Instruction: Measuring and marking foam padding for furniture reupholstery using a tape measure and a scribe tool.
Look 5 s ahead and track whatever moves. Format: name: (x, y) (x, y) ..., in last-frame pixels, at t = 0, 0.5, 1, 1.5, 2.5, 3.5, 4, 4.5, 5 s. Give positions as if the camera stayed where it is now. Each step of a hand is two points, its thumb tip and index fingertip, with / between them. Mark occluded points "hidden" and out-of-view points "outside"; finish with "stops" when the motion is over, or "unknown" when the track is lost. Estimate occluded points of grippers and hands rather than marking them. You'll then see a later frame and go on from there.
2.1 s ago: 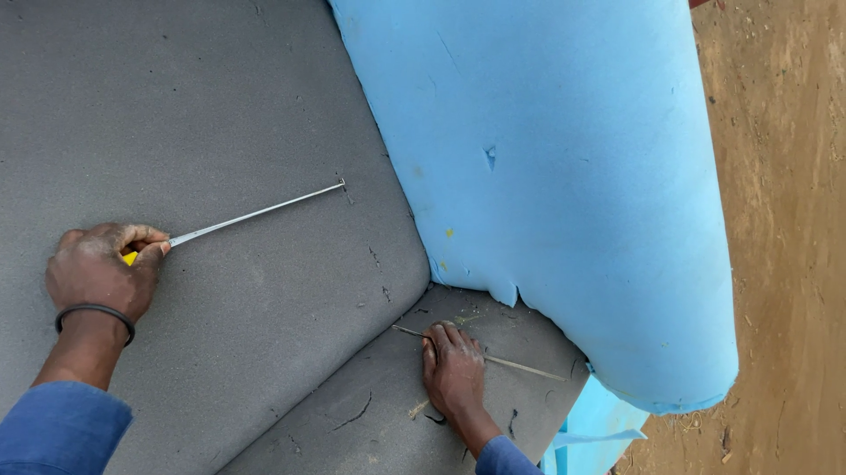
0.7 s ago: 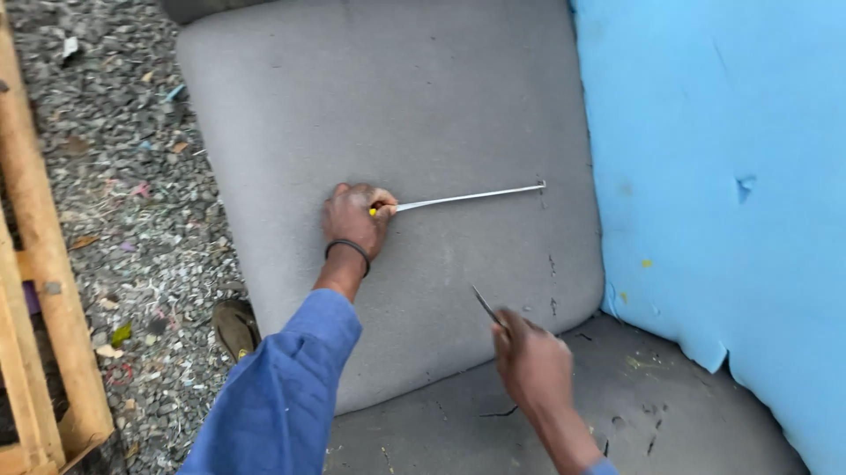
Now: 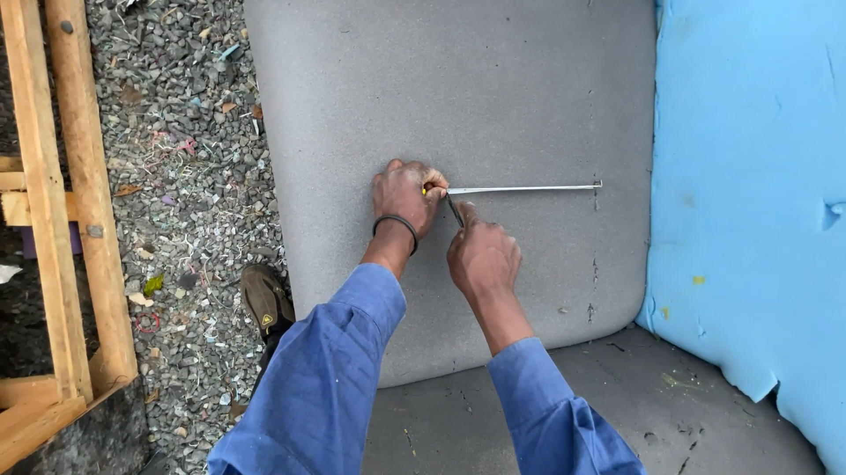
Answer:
yellow tape measure: (424, 191) (422, 191) (413, 205) (414, 210) (427, 300) (428, 297) (420, 301) (423, 306) (394, 123)
long thin metal scribe blade: (476, 245) (474, 246) (471, 239) (476, 261) (547, 420) (481, 349) (482, 369) (494, 385) (518, 341)
left hand: (443, 191)/(443, 193) (444, 191)/(443, 190) (438, 183)/(439, 175) (440, 186)/(441, 179) (448, 292)/(448, 294) (445, 293)/(444, 291) (444, 288)/(442, 283) (446, 281)/(441, 294) (415, 121)/(420, 122)
right hand: (463, 236)/(459, 212) (465, 239)/(460, 212) (465, 227)/(459, 202) (466, 253)/(461, 228) (532, 399)/(529, 383) (467, 341)/(469, 335) (469, 361)/(470, 358) (478, 372)/(484, 370) (507, 328)/(506, 327)

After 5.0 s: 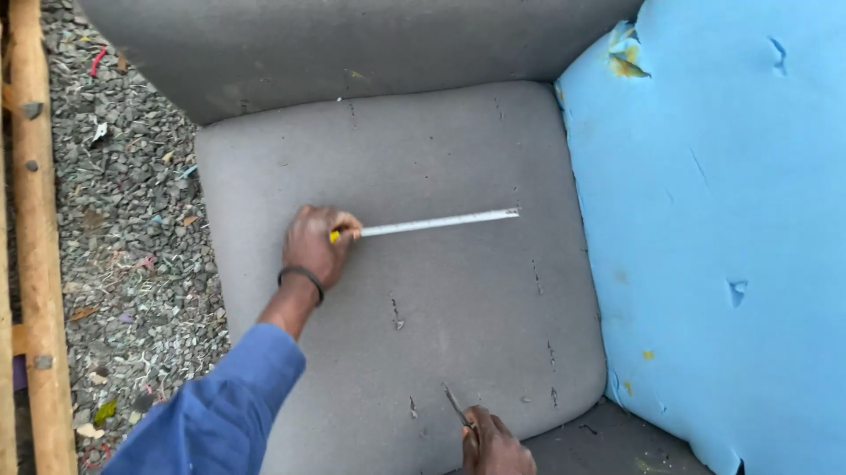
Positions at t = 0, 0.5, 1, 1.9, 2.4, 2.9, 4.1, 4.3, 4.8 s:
yellow tape measure: (334, 237) (342, 201) (343, 204) (339, 214) (337, 212) (301, 283) (273, 273) stops
long thin metal scribe blade: (481, 439) (478, 440) (444, 337) (409, 290) (425, 345) hidden (427, 347) (433, 350) (459, 263)
left hand: (354, 234)/(359, 233) (364, 198)/(367, 198) (367, 201)/(366, 200) (364, 191)/(364, 185) (355, 183)/(355, 180) (305, 272)/(324, 268) (339, 280)/(301, 230) (333, 278)/(298, 230) (329, 276)/(294, 231)
right hand: (468, 426)/(468, 424) (464, 430)/(463, 427) (432, 317)/(438, 320) (390, 261)/(395, 261) (399, 305)/(406, 301) unknown

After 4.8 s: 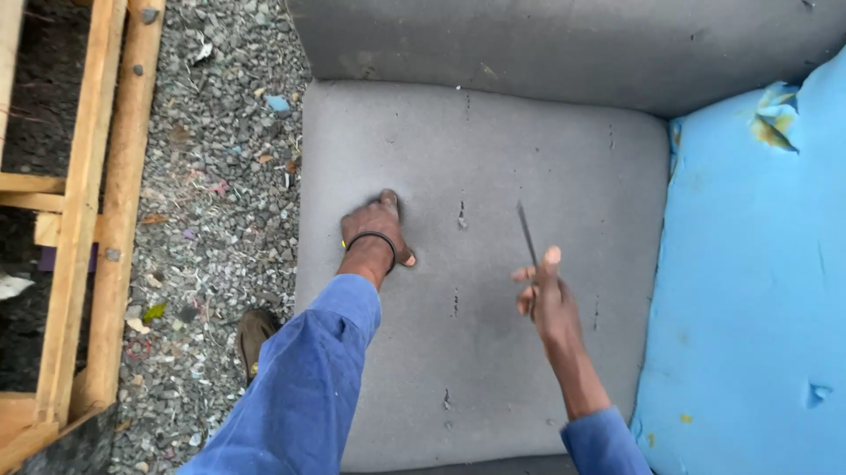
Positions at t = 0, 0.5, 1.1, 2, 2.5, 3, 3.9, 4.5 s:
long thin metal scribe blade: (543, 285) (500, 217) (498, 193) (500, 199) (494, 233) (493, 278) (488, 363) (491, 380)
left hand: (409, 259)/(385, 207) (412, 262)/(387, 204) (412, 262)/(389, 205) (412, 261)/(388, 201) (412, 261)/(388, 201) (414, 260)/(390, 203) (425, 303)/(426, 223) (430, 301)/(428, 217)
right hand: (542, 256)/(508, 282) (491, 178)/(497, 169) (484, 159)/(483, 136) (482, 166)/(482, 140) (478, 201)/(479, 178) (479, 239)/(479, 215) (473, 315)/(471, 285) (480, 330)/(473, 302)

